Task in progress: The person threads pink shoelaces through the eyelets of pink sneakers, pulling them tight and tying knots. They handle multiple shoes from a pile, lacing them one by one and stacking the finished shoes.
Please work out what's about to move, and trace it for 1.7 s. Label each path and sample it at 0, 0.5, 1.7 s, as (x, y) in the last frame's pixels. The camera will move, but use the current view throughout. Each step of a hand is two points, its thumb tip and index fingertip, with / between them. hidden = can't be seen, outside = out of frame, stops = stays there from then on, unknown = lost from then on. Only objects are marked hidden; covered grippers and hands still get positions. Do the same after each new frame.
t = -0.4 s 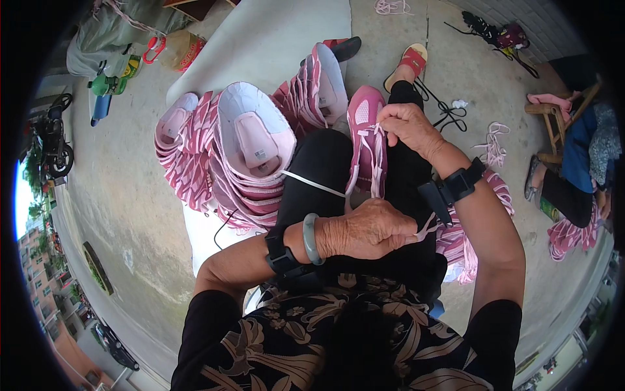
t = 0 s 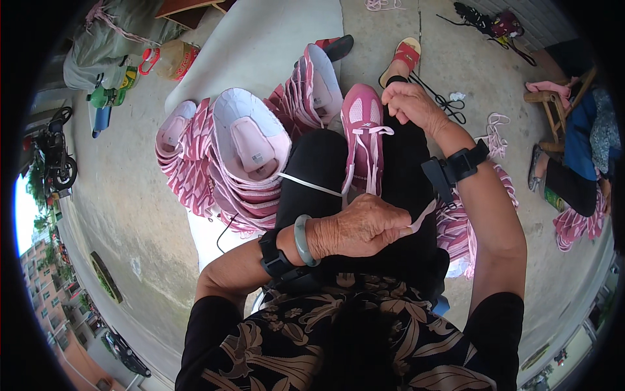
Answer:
left hand: (406, 235)/(402, 231) (409, 237)/(403, 234) (401, 207)/(389, 212)
right hand: (390, 107)/(388, 109) (386, 125)/(388, 127) (389, 115)/(392, 125)

